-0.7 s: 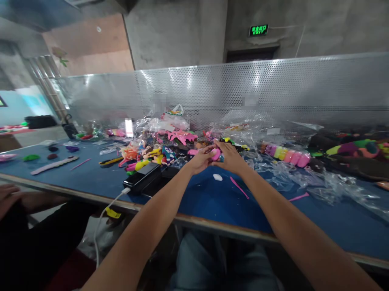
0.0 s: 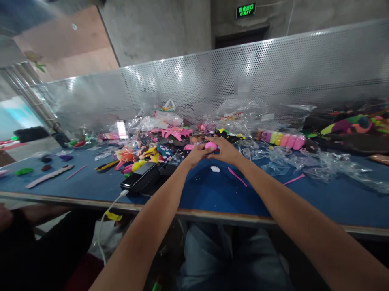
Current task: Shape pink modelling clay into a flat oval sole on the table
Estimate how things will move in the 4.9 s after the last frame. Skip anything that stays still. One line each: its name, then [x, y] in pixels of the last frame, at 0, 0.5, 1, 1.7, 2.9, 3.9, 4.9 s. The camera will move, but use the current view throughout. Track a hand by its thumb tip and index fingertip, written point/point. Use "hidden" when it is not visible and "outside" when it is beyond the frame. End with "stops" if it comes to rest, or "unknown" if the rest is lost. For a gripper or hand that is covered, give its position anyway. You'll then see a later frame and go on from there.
right hand: [208, 154]/[203, 139] [206, 156]/[201, 139] [207, 154]/[201, 143] [208, 154]/[203, 142] [207, 150]/[204, 140] [208, 151]/[204, 140] [166, 173]/[164, 179]

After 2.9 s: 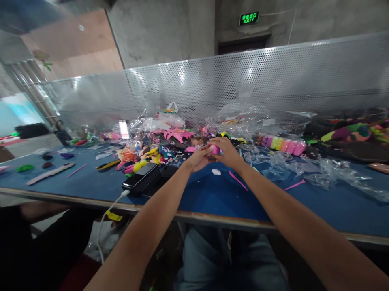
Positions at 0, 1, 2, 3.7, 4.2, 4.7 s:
pink clay lump: [215, 150] [214, 149] hidden hidden [205, 144] [212, 150]
right hand: [209, 153]/[207, 143] [210, 153]/[206, 143] [167, 174]/[166, 180] [159, 156]/[168, 159] [212, 146]/[213, 137] [208, 154]/[206, 142]

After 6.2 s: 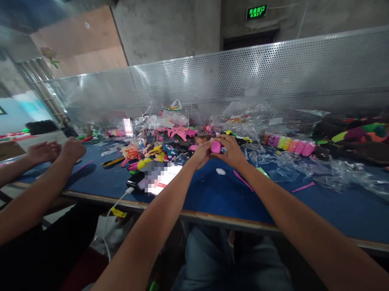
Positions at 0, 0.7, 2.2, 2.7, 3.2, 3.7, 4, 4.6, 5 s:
pink clay lump: [216, 146] [214, 148] [213, 148] [215, 161] hidden hidden hidden [189, 138] [201, 142]
left hand: [215, 140]/[219, 142] [218, 144]/[219, 146] [216, 142]/[218, 144] [220, 143]/[224, 145] [204, 134]/[211, 130] [190, 131]/[204, 127] [190, 133]/[201, 129] [186, 133]/[198, 130] [198, 132]/[201, 131]
right hand: [210, 152]/[212, 140] [213, 153]/[209, 140] [213, 153]/[210, 143] [209, 141]/[205, 134] [169, 157]/[172, 143] [183, 136]/[183, 136] [184, 137]/[184, 136] [186, 137]/[187, 136] [212, 138]/[215, 149]

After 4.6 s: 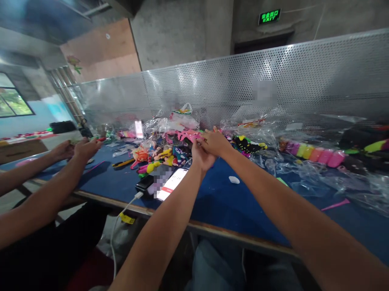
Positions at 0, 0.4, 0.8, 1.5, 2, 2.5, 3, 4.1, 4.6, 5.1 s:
pink clay lump: [201, 141] [214, 145] [225, 149] [249, 156] [247, 157] [235, 154] [222, 147] [227, 145] stops
small white clay piece: [234, 179] [234, 179] [233, 180] [221, 154] [230, 168] [232, 171] stops
left hand: [198, 136]/[211, 133] [211, 135]/[215, 134] [243, 178]/[242, 172] [230, 154]/[227, 157] [234, 175]/[238, 166] [241, 161]/[244, 150] [234, 144]/[226, 145] [222, 138]/[221, 142] [229, 147]/[224, 140] [220, 140]/[217, 140]
right hand: [197, 140]/[198, 139] [227, 143]/[229, 153] [242, 136]/[243, 148] [240, 146]/[244, 151] [238, 144]/[244, 158] [244, 137]/[230, 137] [237, 143]/[231, 143] [227, 147]/[224, 140] [232, 146]/[231, 144] [233, 140]/[235, 134]

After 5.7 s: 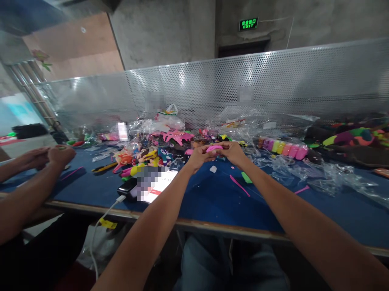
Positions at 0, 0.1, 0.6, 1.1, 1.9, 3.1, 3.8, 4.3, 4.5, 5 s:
left hand: [217, 151]/[216, 145] [215, 149]/[215, 145] [206, 145]/[207, 144] [217, 149]/[214, 148] [222, 155]/[219, 153] [211, 146]/[209, 148] [204, 144]/[203, 145] [218, 153]/[212, 148] [211, 147]/[210, 147] [217, 155]/[212, 149]
right hand: [212, 150]/[212, 147] [214, 147]/[214, 145] [212, 146]/[215, 136] [211, 149]/[211, 150] [210, 152]/[209, 149] [208, 155]/[209, 143] [211, 148]/[213, 146] [213, 155]/[211, 144] [209, 155]/[210, 142] [211, 153]/[209, 149]

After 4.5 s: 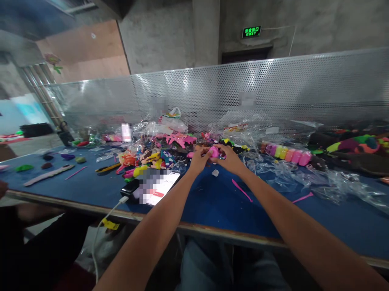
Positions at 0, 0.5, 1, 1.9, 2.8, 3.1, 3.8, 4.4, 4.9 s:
pink clay lump: [213, 152] [214, 153] [221, 147] [219, 150] [212, 156] [214, 155] [215, 161] [213, 161] [211, 157]
left hand: [214, 151]/[212, 150] [219, 159]/[214, 152] [211, 148]/[208, 152] [215, 150]/[211, 155] [217, 151]/[216, 155] [222, 157]/[221, 156] [220, 156]/[218, 161] [220, 160]/[217, 162] [223, 163]/[218, 157]
right hand: [212, 158]/[212, 146] [213, 157]/[212, 152] [231, 138]/[230, 139] [223, 143]/[223, 142] [211, 166]/[207, 146] [215, 161]/[207, 151] [210, 163]/[203, 153] [207, 168]/[204, 149] [206, 166]/[205, 147]

